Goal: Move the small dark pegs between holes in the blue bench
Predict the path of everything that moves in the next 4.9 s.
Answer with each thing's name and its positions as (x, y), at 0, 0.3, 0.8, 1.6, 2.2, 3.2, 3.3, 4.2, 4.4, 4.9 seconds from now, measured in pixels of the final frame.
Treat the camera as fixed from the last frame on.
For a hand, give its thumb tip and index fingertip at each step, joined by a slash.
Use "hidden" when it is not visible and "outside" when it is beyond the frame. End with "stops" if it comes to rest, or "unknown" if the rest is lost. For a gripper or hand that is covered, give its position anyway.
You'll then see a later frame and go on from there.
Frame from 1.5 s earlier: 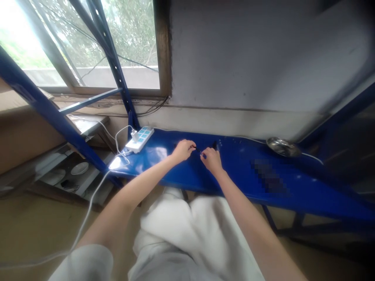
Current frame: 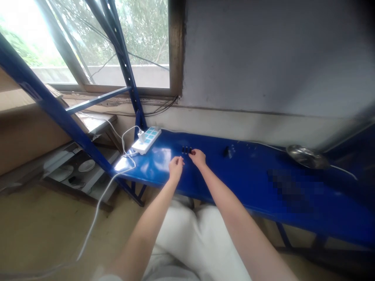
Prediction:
small dark peg: hidden hidden hidden (233, 158) (233, 158) (220, 156) (217, 156) (201, 152) (197, 151) (196, 151)
left hand: (181, 158)/(184, 161) (181, 158)/(184, 161) (181, 157)/(184, 161) (222, 159)/(228, 150) (223, 152)/(224, 151) (213, 153)/(214, 151) (212, 153)/(213, 152) (187, 155)/(189, 159) stops
right hand: (190, 154)/(190, 154) (190, 154)/(190, 153) (214, 158)/(213, 160) (229, 158)/(231, 158) (230, 157)/(230, 158) (218, 155)/(217, 157) (216, 155)/(215, 156) (198, 154)/(198, 155) (195, 154)/(195, 154) (195, 154)/(195, 154)

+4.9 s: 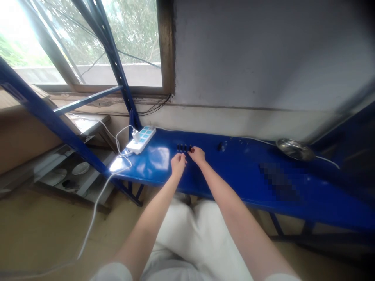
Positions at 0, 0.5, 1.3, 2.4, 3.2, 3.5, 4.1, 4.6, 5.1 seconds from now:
small dark peg: hidden hidden (226, 152) (221, 153) (211, 151) (205, 155) (196, 150) stops
left hand: (183, 154)/(185, 158) (190, 155)/(191, 160) (218, 152)/(222, 143) (209, 148)/(209, 148) (208, 149)/(207, 147) (202, 154)/(202, 152) (190, 156)/(190, 160) stops
right hand: (189, 152)/(190, 152) (205, 155)/(206, 154) (222, 152)/(224, 151) (218, 152)/(217, 153) (209, 150)/(208, 151) (202, 154)/(202, 156) (195, 152)/(195, 153) (202, 151)/(203, 150) (220, 149)/(226, 148)

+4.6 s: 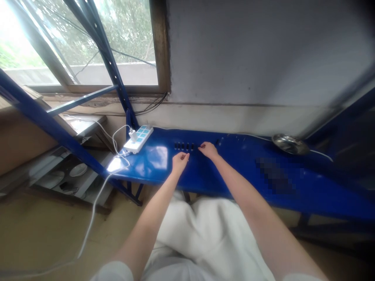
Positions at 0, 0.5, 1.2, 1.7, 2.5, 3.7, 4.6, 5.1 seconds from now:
small dark peg: (218, 143) (219, 144) (208, 148) (203, 155) (205, 153) (204, 150) (198, 147) (198, 147)
left hand: (188, 154)/(188, 159) (190, 155)/(190, 159) (195, 157)/(196, 149) (199, 155)/(203, 152) (197, 154)/(198, 151) (197, 153)/(196, 150) (193, 152)/(194, 155) (192, 154)/(194, 157)
right hand: (199, 148)/(200, 148) (217, 146)/(223, 145) (207, 147)/(207, 148) (204, 153)/(202, 153) (207, 152)/(204, 150) (203, 150)/(203, 150) (203, 151)/(203, 152) (208, 153)/(205, 155)

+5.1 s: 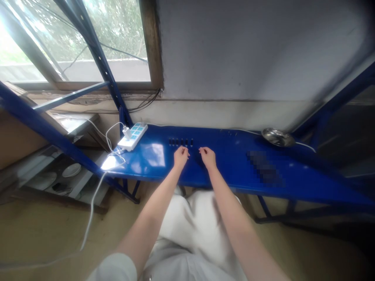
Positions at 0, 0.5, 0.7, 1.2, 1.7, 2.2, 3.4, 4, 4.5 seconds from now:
small dark peg: (192, 142) (192, 142) (192, 142) (192, 142) (192, 144) (192, 151) (188, 151) (192, 154) (194, 153)
left hand: (186, 150)/(188, 152) (186, 150)/(188, 152) (186, 150)/(188, 152) (187, 150)/(188, 152) (188, 149)/(188, 145) (191, 151)/(194, 148) (188, 146)/(189, 154) (192, 150)/(193, 153) (194, 152)/(196, 153)
right hand: (201, 149)/(199, 150) (202, 148)/(199, 150) (201, 149)/(198, 150) (193, 147)/(194, 147) (193, 146)/(192, 146) (198, 152)/(197, 152) (207, 146)/(205, 143) (194, 154)/(193, 155) (193, 158)/(196, 159)

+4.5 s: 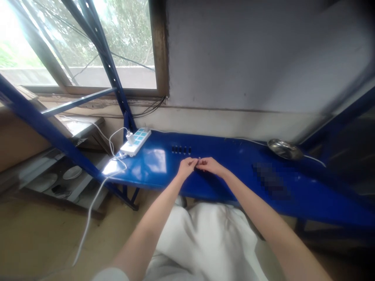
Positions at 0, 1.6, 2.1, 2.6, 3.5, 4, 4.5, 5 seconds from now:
small dark peg: (190, 150) (190, 150) (190, 150) (192, 152) (194, 159) (192, 160) (188, 160) (194, 162)
small dark peg: (197, 162) (214, 146) stops
left hand: (197, 161)/(200, 162) (193, 159)/(197, 162) (186, 159)/(190, 161) (190, 156)/(188, 152) (194, 159)/(196, 159) (191, 156)/(192, 166) (185, 154)/(187, 159) (195, 159)/(195, 161)
right hand: (196, 167)/(199, 168) (214, 149)/(217, 148) (190, 156)/(192, 154) (193, 155)/(194, 156) (204, 158)/(201, 157) (203, 159)/(200, 156) (199, 160)/(196, 160) (198, 160)/(196, 161)

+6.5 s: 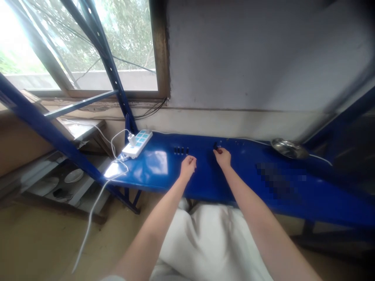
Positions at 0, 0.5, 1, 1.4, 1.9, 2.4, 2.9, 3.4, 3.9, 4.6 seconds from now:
small dark peg: (187, 150) (187, 150) (187, 150) (187, 150) (187, 150) (190, 151) (194, 157) (194, 157) (194, 160) (192, 161)
left hand: (196, 160)/(197, 161) (196, 160)/(197, 161) (196, 160)/(197, 161) (195, 159)/(196, 161) (180, 156)/(184, 159) (181, 155)/(184, 156) (195, 158)/(196, 153) (193, 158)/(196, 156) (194, 156)/(196, 164) (190, 154)/(192, 163)
right hand: (214, 150)/(215, 152) (215, 149)/(216, 149) (218, 151)/(217, 150) (217, 152)/(219, 152) (190, 157)/(190, 153) (189, 152)/(188, 152) (202, 158)/(198, 153) (206, 156)/(202, 153) (205, 157)/(203, 164) (203, 157)/(199, 160)

